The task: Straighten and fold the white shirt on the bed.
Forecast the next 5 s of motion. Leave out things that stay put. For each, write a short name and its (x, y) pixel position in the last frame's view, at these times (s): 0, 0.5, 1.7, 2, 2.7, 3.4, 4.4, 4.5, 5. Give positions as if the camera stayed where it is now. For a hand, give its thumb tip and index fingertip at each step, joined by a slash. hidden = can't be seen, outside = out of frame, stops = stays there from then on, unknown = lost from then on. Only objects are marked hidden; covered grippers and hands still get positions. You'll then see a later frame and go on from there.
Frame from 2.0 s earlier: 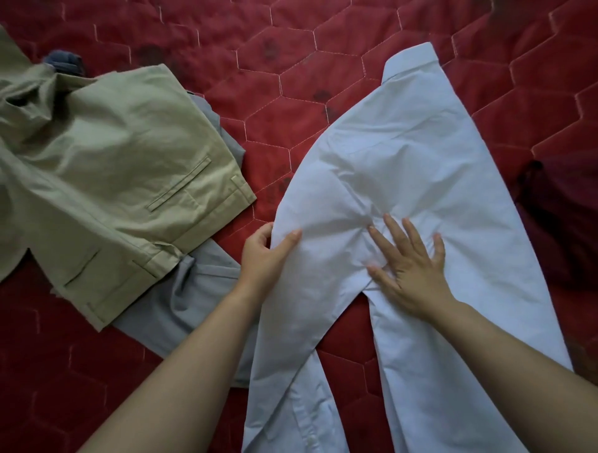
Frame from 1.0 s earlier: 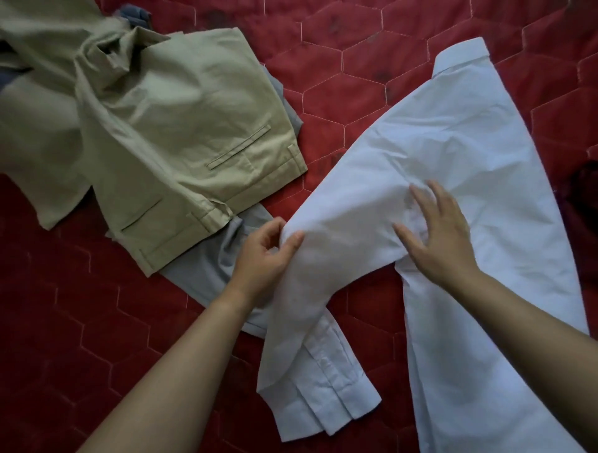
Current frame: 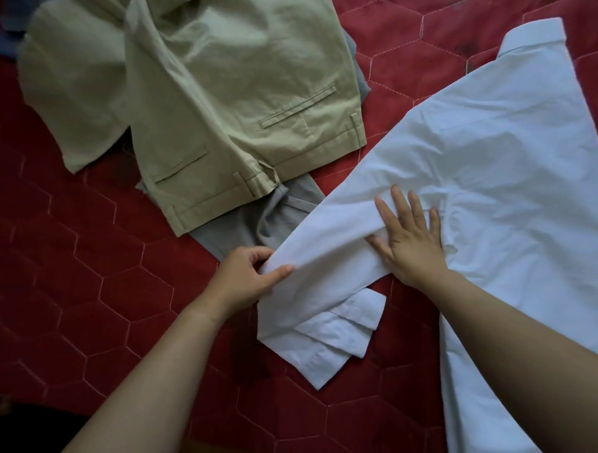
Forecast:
white shirt: (514, 215) (502, 214) (495, 230) (580, 283) (553, 287) (538, 283) (507, 272) (508, 264) (507, 234)
left hand: (293, 266)/(287, 272) (275, 244)/(260, 263) (213, 220)/(203, 243) (379, 212)/(369, 229) (460, 243)/(459, 228) (479, 296)/(474, 274) (453, 176)/(449, 158) (445, 160)/(439, 138) (494, 99)/(486, 73)
right hand: (368, 234)/(377, 197) (384, 231)/(394, 193) (384, 241)/(404, 203) (475, 274)/(498, 237) (527, 275)/(523, 248) outside (503, 235)/(496, 233) (532, 239)/(526, 246) (542, 223)/(555, 204)

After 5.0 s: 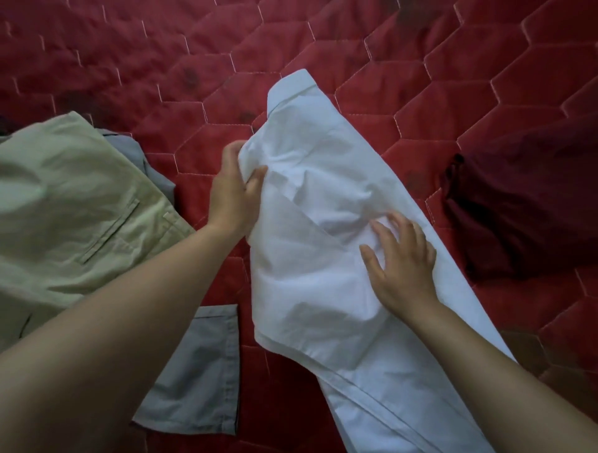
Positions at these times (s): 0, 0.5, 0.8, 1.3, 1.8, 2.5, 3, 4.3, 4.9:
white shirt: (336, 271) (336, 233) (334, 234) (346, 242) (352, 252) (347, 216) (318, 146) (339, 248) (327, 231)
left hand: (262, 164)/(248, 144) (255, 208)/(227, 180) (245, 228)/(223, 202) (326, 289)/(321, 249) (337, 343)/(323, 301) (286, 273)/(284, 246) (279, 183)/(240, 154) (295, 253)/(290, 253) (306, 215)/(305, 181)
right hand: (364, 247)/(373, 222) (343, 232)/(351, 214) (365, 251)/(373, 238) (402, 312)/(420, 286) (441, 396)/(457, 365) (440, 265)/(449, 234) (356, 161)/(374, 118) (388, 324)/(409, 254) (334, 190)/(332, 158)

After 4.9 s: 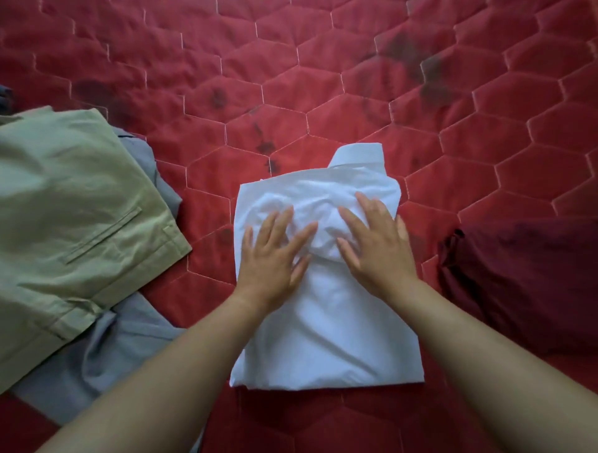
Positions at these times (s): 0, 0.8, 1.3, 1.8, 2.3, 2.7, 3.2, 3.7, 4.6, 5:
white shirt: (325, 276) (328, 232) (332, 276) (337, 291) (347, 264) (344, 255) (341, 259) (336, 269) outside outside
left hand: (308, 255)/(312, 222) (312, 240)/(306, 203) (320, 280)/(318, 238) (321, 320)/(321, 279) (322, 319)/(320, 278) (321, 320)/(320, 278) (320, 320)/(320, 277) (319, 320)/(320, 279) outside/(282, 446) (252, 308)/(235, 277)
right hand: (339, 237)/(343, 206) (352, 171)/(352, 140) (381, 231)/(413, 202) (419, 214)/(407, 171) (398, 180)/(395, 174) (395, 170)/(392, 185) (359, 202)/(364, 174) (355, 275)/(349, 244) (381, 445)/(388, 445) (378, 295)/(389, 259)

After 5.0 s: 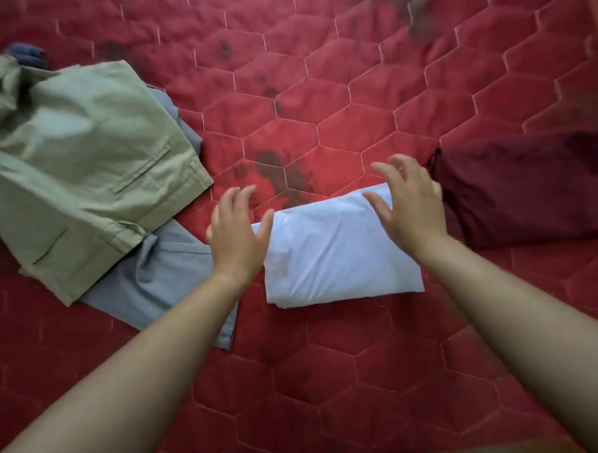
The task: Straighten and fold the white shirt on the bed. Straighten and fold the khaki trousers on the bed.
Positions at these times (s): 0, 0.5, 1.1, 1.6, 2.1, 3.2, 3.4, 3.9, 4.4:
white shirt: (336, 250) (330, 250) (411, 201) (467, 200) (515, 192) hidden hidden (510, 177) (510, 177)
khaki trousers: (89, 168) (89, 168) (89, 168) (89, 168) (89, 168) (78, 155) (75, 156) (5, 146) outside
left hand: (269, 212)/(253, 190) (311, 239)/(274, 215) (428, 170)/(407, 147) (511, 197)/(517, 154) (419, 211)/(402, 169) (103, 279)/(90, 239) (94, 275)/(89, 238) outside unknown
right hand: (367, 194)/(377, 167) (374, 225)/(398, 196) (529, 159)/(560, 125) (566, 179)/(594, 149) (453, 204)/(466, 173) (169, 192)/(184, 164) (175, 191)/(191, 158) (116, 149)/(102, 115) unknown

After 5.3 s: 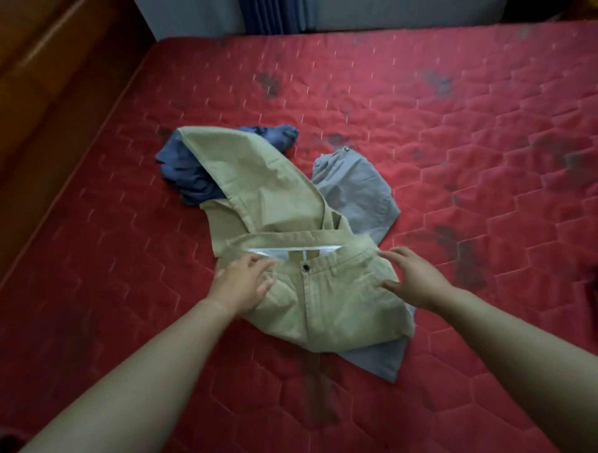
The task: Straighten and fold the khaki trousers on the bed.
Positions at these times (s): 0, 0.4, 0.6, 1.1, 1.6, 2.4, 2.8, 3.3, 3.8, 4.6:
khaki trousers: (290, 252) (290, 252) (294, 255) (287, 259) hidden hidden outside (498, 233) (465, 249) (472, 257)
left hand: (272, 277)/(273, 255) (250, 261)/(237, 233) (249, 261)/(232, 241) (221, 264)/(200, 253) unknown
right hand: (377, 284)/(377, 251) (337, 257)/(347, 227) (349, 255)/(361, 235) (352, 262)/(379, 244) unknown

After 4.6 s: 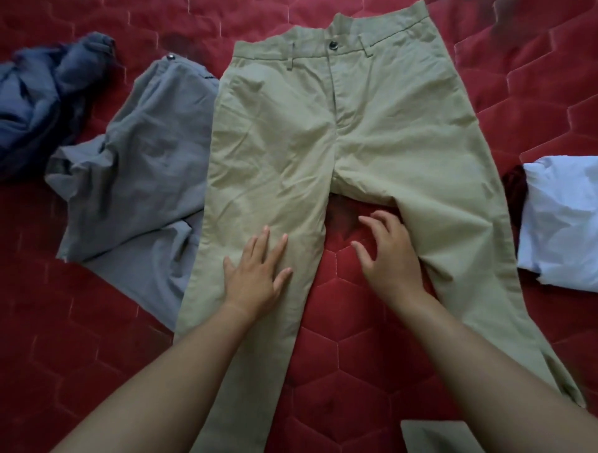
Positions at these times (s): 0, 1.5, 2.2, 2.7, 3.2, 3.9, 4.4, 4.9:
khaki trousers: (332, 191) (356, 206) (420, 280) (444, 292) (419, 253) (384, 237) (428, 272) (393, 246)
left hand: (290, 266)/(283, 233) (441, 370)/(450, 330) (489, 421)/(483, 364) (534, 384)/(530, 356) (502, 352)/(466, 320) (489, 388)/(455, 350) (500, 384)/(471, 339) outside/(490, 385)
right hand: (354, 242)/(362, 218) outside/(549, 436) outside outside outside outside outside outside

